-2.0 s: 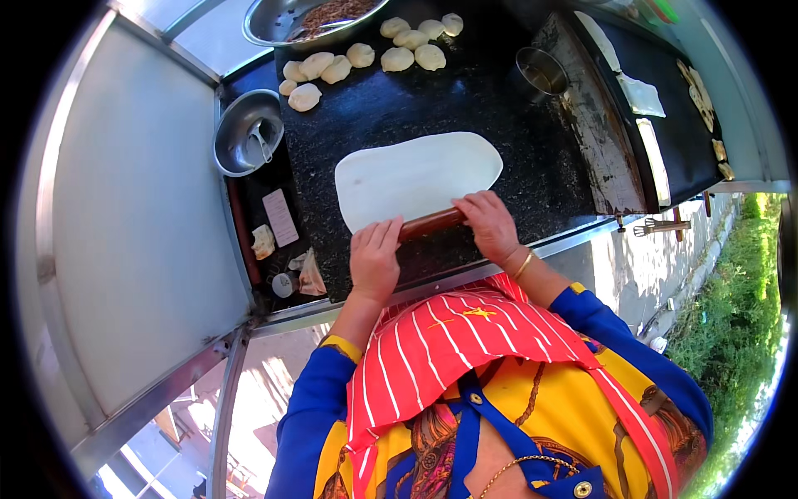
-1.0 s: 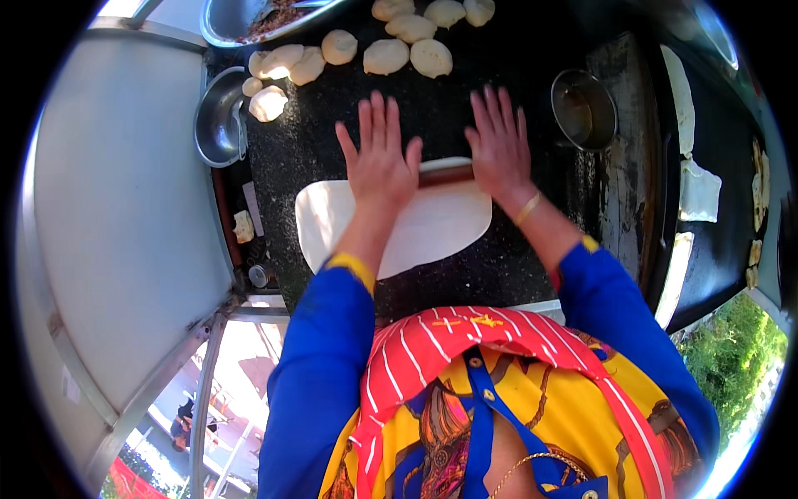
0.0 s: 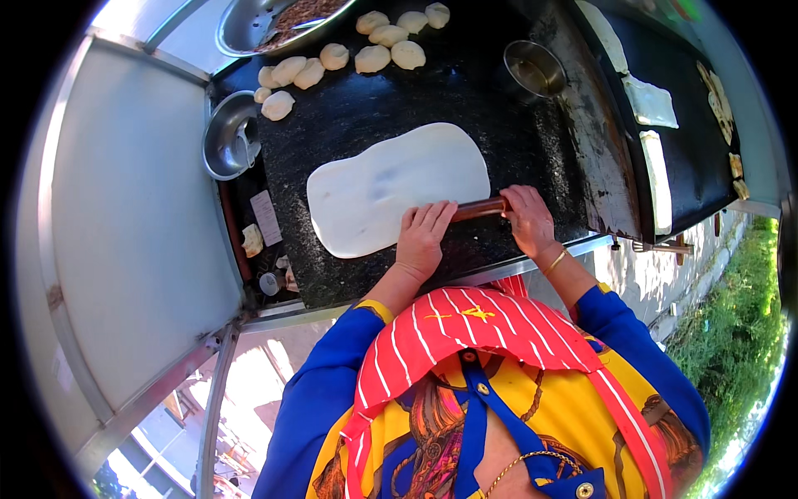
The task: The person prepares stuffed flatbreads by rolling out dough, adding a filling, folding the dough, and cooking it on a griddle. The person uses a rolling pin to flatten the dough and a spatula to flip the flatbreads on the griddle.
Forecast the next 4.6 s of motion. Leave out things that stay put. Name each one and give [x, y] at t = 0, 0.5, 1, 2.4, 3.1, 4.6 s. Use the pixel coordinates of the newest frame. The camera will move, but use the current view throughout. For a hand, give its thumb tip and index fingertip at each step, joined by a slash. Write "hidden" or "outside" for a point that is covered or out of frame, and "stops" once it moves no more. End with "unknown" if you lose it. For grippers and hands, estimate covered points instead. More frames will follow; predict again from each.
wooden rolling pin: [475, 210] [395, 194] [412, 245] [367, 213] [447, 207] [466, 179]
left hand: [441, 229]/[452, 205] [365, 179]/[348, 153] [367, 263]/[376, 241] [337, 207]/[318, 179] [424, 224]/[408, 189] [450, 186]/[434, 154]
right hand: [510, 215]/[505, 193] [418, 164]/[421, 137] [450, 248]/[439, 227] [383, 194]/[383, 165] [483, 203]/[480, 175] [489, 157]/[486, 130]

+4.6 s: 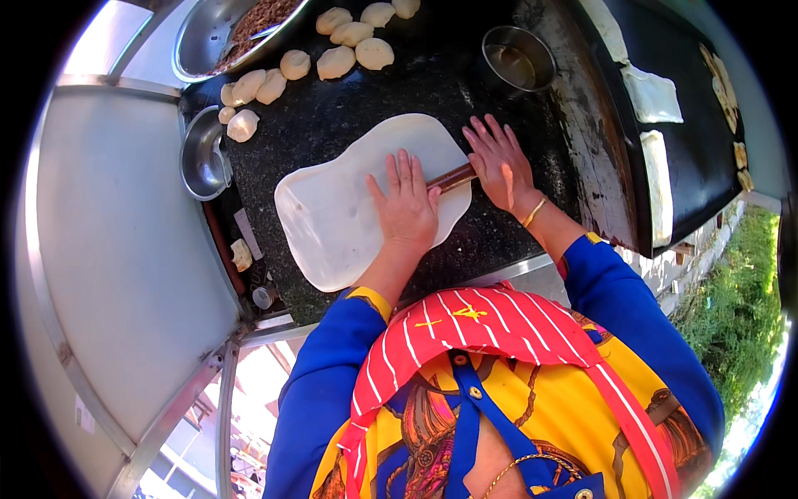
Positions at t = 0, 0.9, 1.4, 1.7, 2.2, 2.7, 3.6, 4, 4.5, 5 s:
wooden rolling pin: [449, 181] [368, 200] [363, 200] [376, 218] [407, 269] [336, 118] [309, 94] stops
metal filling spoon: [254, 37] [254, 37] [254, 37] [254, 37] [254, 37] [254, 37] [248, 18] [250, 27] [252, 39] [255, 53]
left hand: [432, 191]/[412, 158] [347, 199]/[328, 170] [334, 198]/[316, 173] [352, 215]/[334, 190] [378, 282]/[378, 259] [343, 251]/[314, 224] [346, 264]/[321, 235] [339, 271]/[313, 242] [347, 270]/[323, 240] [346, 265]/[321, 236]
right hand: [473, 156]/[468, 127] [390, 172]/[395, 140] [390, 168]/[391, 135] [401, 184]/[399, 153] [447, 262]/[444, 248] [387, 119]/[388, 105] [282, 23]/[286, 24] [254, 23]/[255, 24] [264, 46]/[267, 50] [270, 46]/[269, 47]

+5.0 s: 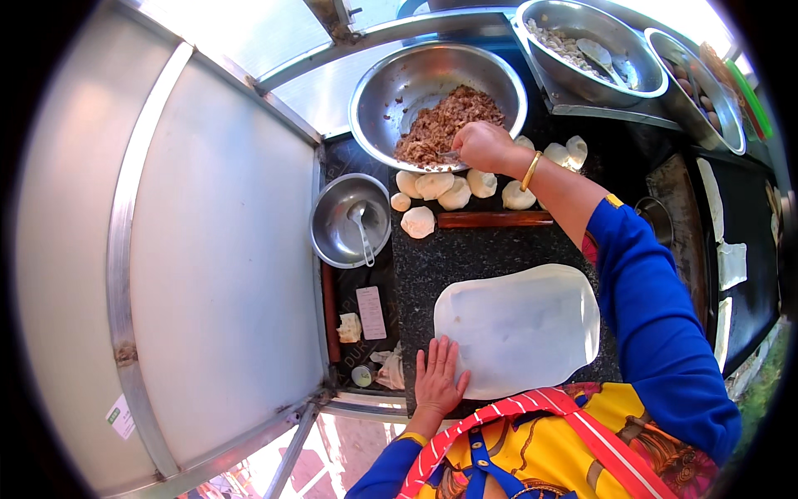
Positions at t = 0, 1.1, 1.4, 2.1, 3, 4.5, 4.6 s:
metal filling spoon: [450, 155] [510, 359] [541, 345] [559, 331] [569, 327] hidden hidden
portion of minced meat filling: hidden [502, 312] [510, 300] [521, 301] [518, 304] [511, 317] [512, 315]
left hand: [467, 373]/[453, 343] [461, 343]/[450, 318] [487, 345]/[486, 317] [510, 349]/[515, 321] [511, 361]/[516, 328] [502, 387]/[519, 358] [500, 386]/[520, 360]
right hand: [462, 152]/[457, 150] [528, 371]/[525, 359] [558, 354]/[555, 344] [575, 349]/[574, 338] [582, 351]/[582, 341] [598, 340]/[607, 327] [594, 348]/[605, 336]

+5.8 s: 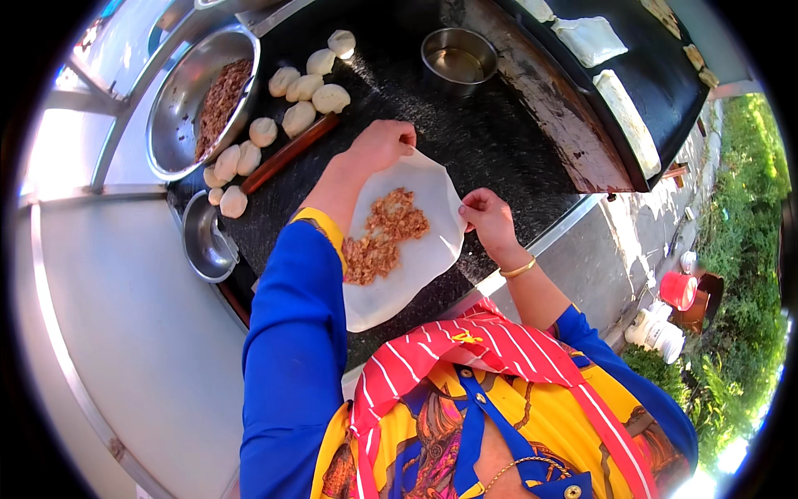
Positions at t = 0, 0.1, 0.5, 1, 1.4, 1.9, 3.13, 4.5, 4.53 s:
wooden rolling pin: [289, 153] [289, 153] [289, 153] [289, 153] [289, 153] [289, 153] [292, 151] [340, 182] [343, 184]
sheet of dough: [389, 237] [384, 240] [366, 251] [354, 254] [368, 254] [368, 250] [380, 233] stops
left hand: [406, 153]/[406, 147] [393, 157]/[392, 151] [345, 207]/[351, 199] [340, 267]/[323, 254] [355, 315]/[347, 323] [369, 316]/[365, 314] [376, 203]/[325, 183] [307, 182]/[272, 170] [312, 187]/[278, 174]
right hand: [461, 209]/[463, 206] [457, 222]/[459, 220] [426, 278]/[409, 273] [416, 209]/[409, 204] [293, 240]/[286, 237] [292, 229]/[289, 230] [325, 139]/[301, 132] [355, 144]/[341, 115] [359, 148]/[344, 119]

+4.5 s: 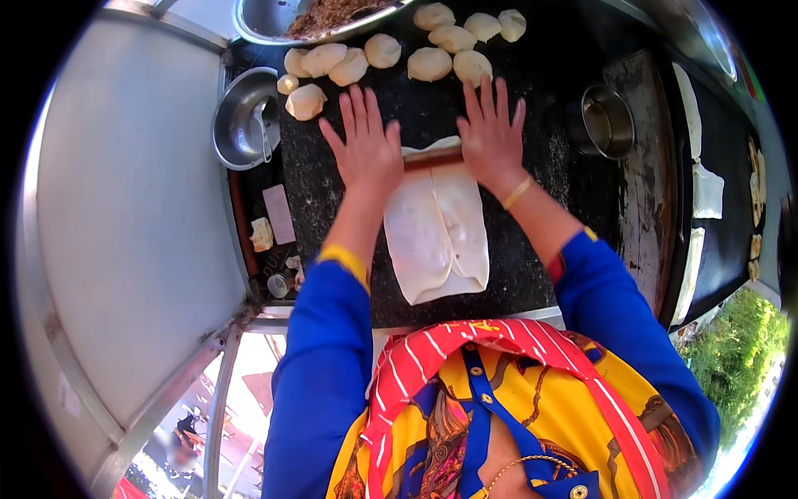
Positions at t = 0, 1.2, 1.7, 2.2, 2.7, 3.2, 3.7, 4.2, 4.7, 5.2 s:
wooden rolling pin: [433, 157] [430, 130] [436, 176] [424, 127] [431, 130] [424, 105] [440, 136] [439, 113] [431, 116] [418, 74]
sheet of dough: [435, 225] [433, 216] [436, 211] [432, 211] [434, 206] stops
left hand: [396, 139]/[370, 105] [404, 154]/[401, 130] [399, 158]/[378, 126] [391, 103]/[372, 69] [405, 108]/[401, 73] [401, 129]/[397, 104] [408, 113]/[384, 78] [419, 92]/[409, 49] [358, 99]/[357, 92] [380, 112]/[376, 116]
right hand: [465, 132]/[470, 96] [466, 141]/[463, 116] [470, 142]/[475, 106] [455, 91]/[462, 53] [453, 88]/[458, 52] [459, 122]/[455, 96] [468, 97]/[481, 61] [461, 81]/[475, 44] [468, 123]/[471, 106] [452, 68]/[464, 73]

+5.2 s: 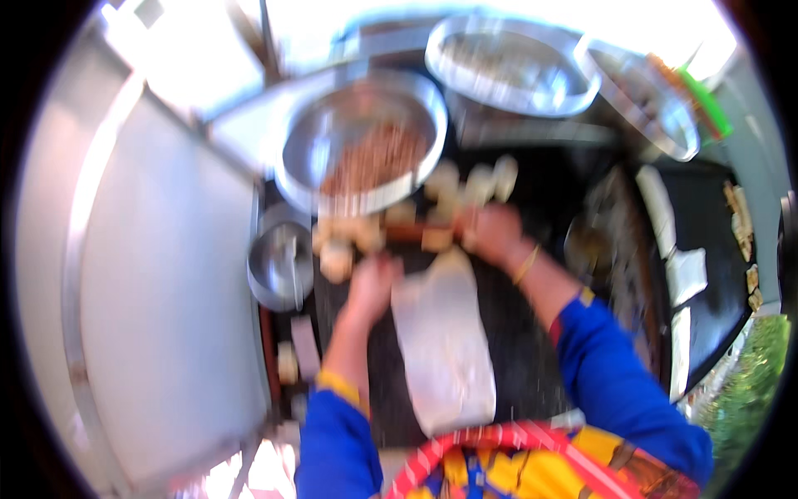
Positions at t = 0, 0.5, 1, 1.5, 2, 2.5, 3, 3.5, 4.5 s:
wooden rolling pin: [430, 233] [445, 226] [445, 226] [445, 226] [445, 226] [445, 226] [445, 226] [445, 226] [451, 263]
sheet of dough: [444, 343] [445, 346] [451, 375] [451, 374] [448, 366] [451, 367] [451, 368] [439, 374] [448, 389]
left hand: [398, 265]/[395, 266] [416, 285]/[410, 276] [427, 371]/[431, 367] [443, 421]/[443, 397] [459, 417]/[456, 387] [433, 412]/[436, 391] [432, 402]/[428, 400] [373, 370]/[375, 368] [408, 311]/[387, 284]
right hand: [458, 225]/[467, 226] [442, 258]/[439, 256] [494, 347]/[493, 343] [488, 402]/[476, 390] [469, 406]/[457, 382] [487, 390]/[478, 374] [492, 382]/[490, 380] [495, 347]/[492, 345] [493, 270]/[490, 248]

